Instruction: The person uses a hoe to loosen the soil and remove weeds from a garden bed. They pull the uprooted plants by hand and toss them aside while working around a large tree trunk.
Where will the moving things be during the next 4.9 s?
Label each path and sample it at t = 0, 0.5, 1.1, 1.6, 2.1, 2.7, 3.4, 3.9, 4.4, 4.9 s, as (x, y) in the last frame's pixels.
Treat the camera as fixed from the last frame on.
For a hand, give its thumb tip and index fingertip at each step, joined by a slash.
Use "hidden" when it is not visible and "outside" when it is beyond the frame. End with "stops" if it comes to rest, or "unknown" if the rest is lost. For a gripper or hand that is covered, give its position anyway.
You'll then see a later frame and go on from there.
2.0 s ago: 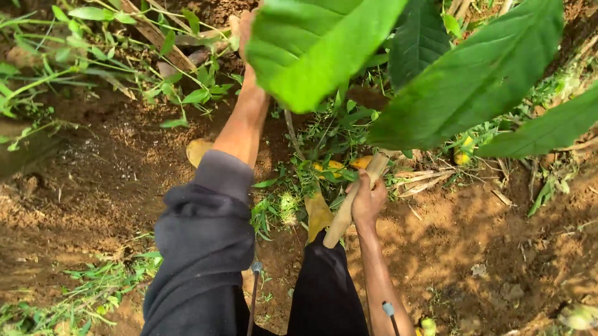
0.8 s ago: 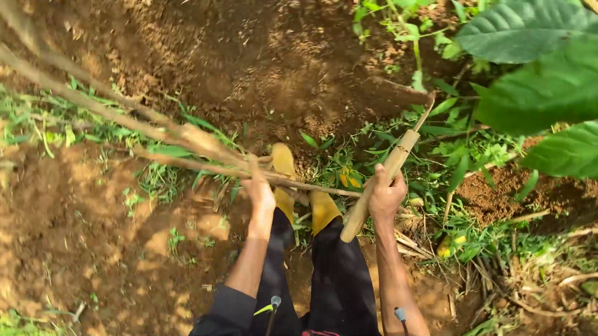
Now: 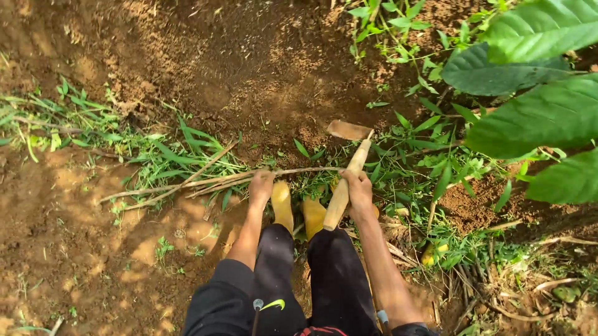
small hoe with wooden handle: (357, 162) (392, 145) (431, 45) outside (389, 54) (364, 38) (370, 23) (368, 46) (369, 61) (363, 132)
bundle of long dry stalks: (220, 181) (191, 175) stops
bunch of short sticks and leafy vine: hidden hidden hidden outside outside outside (357, 6) (349, 37) (343, 59) (333, 110)
left hand: (274, 171)/(270, 173) (347, 69)/(335, 49) outside (346, 23)/(347, 32) outside outside outside (335, 11)/(327, 25) (331, 38)/(330, 46) (319, 96)/(311, 99)
right hand: (339, 172)/(346, 172) (372, 156)/(376, 157) (408, 53)/(411, 59) outside/(431, 5) (374, 69)/(370, 77) (351, 57)/(349, 65) (355, 37)/(354, 42) (354, 59)/(350, 66) (354, 72)/(352, 78) (347, 141)/(348, 150)

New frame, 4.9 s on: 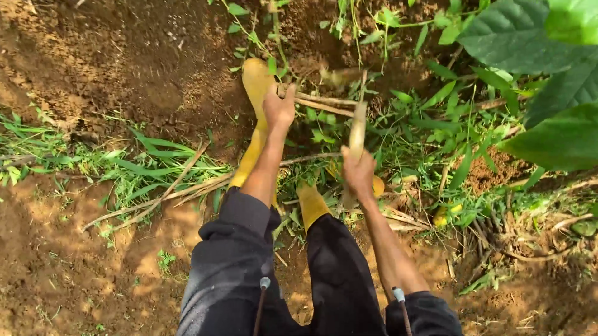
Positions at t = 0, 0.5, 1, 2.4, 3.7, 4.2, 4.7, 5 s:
small hoe with wooden handle: (358, 131) (362, 65) (378, 121) (369, 117) (309, 159) (266, 118) (300, 134) (315, 31)
bunch of short sticks and leafy vine: (316, 101) (313, 107) (313, 121) (301, 142) hidden hidden hidden hidden
left hand: (293, 87)/(283, 89) (306, 90)/(287, 83) (299, 113)/(293, 109) (305, 146)/(300, 135) (263, 131)/(265, 125) (234, 147)/(235, 142) (230, 136)/(230, 129) (237, 83)/(232, 68)
right hand: (339, 147)/(342, 157) (346, 78)/(341, 90) (359, 134)/(359, 151) (351, 128)/(345, 137) (295, 174)/(299, 178) (255, 134)/(257, 145) (276, 144)/(277, 153) (289, 46)/(276, 66)

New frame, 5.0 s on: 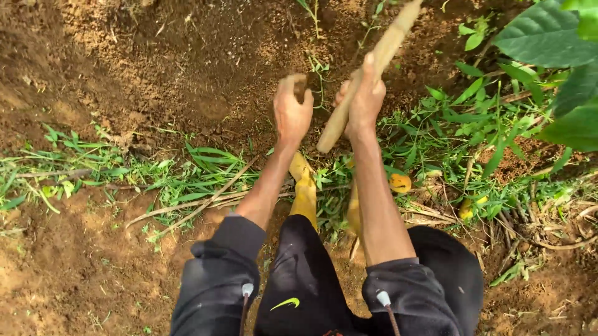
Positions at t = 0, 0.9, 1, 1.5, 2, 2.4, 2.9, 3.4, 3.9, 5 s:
small hoe with wooden handle: (389, 45) outside outside (359, 8) outside (387, 0) (363, 0) outside (356, 146) outside
handful of thin dry stems and grass: hidden hidden outside (277, 6) (280, 125) (281, 122) stops
right hand: (370, 58)/(351, 73) outside outside (345, 28)/(342, 48) (323, 25)/(325, 43) (368, 24)/(359, 52) (352, 16)/(347, 41) outside (343, 154)/(346, 169) outside

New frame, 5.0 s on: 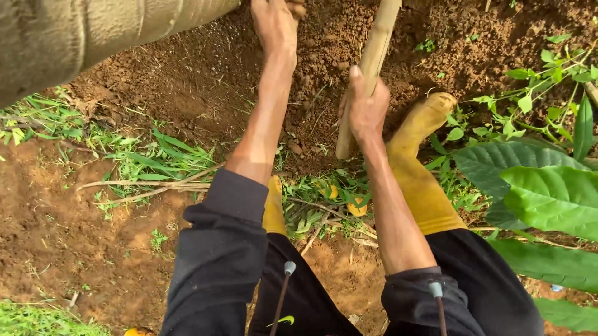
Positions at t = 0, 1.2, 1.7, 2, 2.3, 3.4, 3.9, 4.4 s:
small hoe with wooden handle: (377, 42) (360, 24) (335, 96) (369, 74) outside outside outside outside
leafy green weed sprig: hidden hidden hidden hidden outside outside outside (283, 59)
left hand: outside outside (279, 167)/(276, 174) (284, 154)/(278, 147) (301, 16)/outside outside unknown
right hand: (355, 70)/(347, 85) (344, 42)/(336, 66) (323, 116)/(324, 130) (346, 96)/(340, 111) outside outside outside outside

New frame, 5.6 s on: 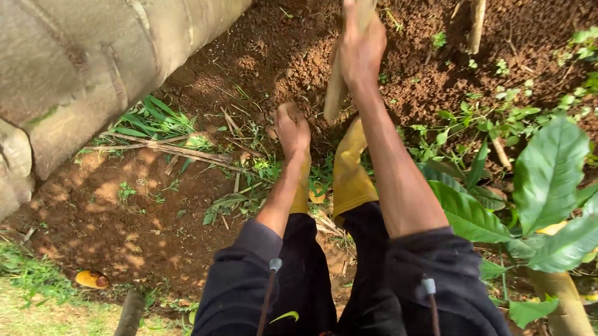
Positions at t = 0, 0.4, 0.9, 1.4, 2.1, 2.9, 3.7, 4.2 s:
small hoe with wooden handle: (363, 11) (348, 87) (316, 57) (328, 64) (335, 116) (298, 133) (252, 135) (238, 129)
left hand: (298, 115)/(295, 104) (294, 125)/(293, 113) (278, 131)/(277, 119) (283, 130)/(285, 123) (254, 151)/(258, 144) (216, 202)/(217, 193) (217, 198)/(220, 189) (194, 182)/(196, 174)
right hand: (346, 11)/(340, 31) (332, 100)/(330, 108) (301, 69)/(302, 77) (313, 80)/(310, 90) (320, 124)/(317, 134) (285, 144)/(284, 146) (242, 141)/(241, 147) (226, 135)/(228, 140)

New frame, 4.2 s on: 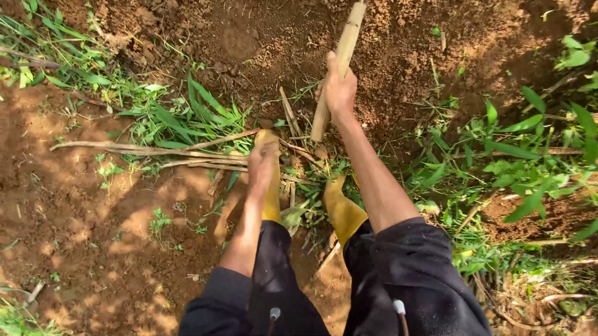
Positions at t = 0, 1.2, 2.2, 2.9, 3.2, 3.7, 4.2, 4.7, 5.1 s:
small hoe with wooden handle: (347, 45) (294, 115) (418, 103) (428, 149) (478, 142) (435, 204) (504, 154) (395, 201) (415, 251)
left hand: (277, 146)/(276, 139) (263, 131)/(272, 143) (338, 160)/(337, 166) (373, 182)/(371, 186) (370, 185)/(369, 189) (362, 222)/(357, 220) (408, 209)/(397, 204) (404, 218)/(399, 217) (391, 226)/(388, 222)
right hand: (329, 57)/(325, 74) (285, 120)/(282, 128) (400, 114)/(372, 128) (418, 156)/(403, 166) (466, 148)/(444, 154) (429, 206)/(411, 214) (486, 160)/(466, 166) (386, 205)/(379, 213) (402, 256)/(395, 260)

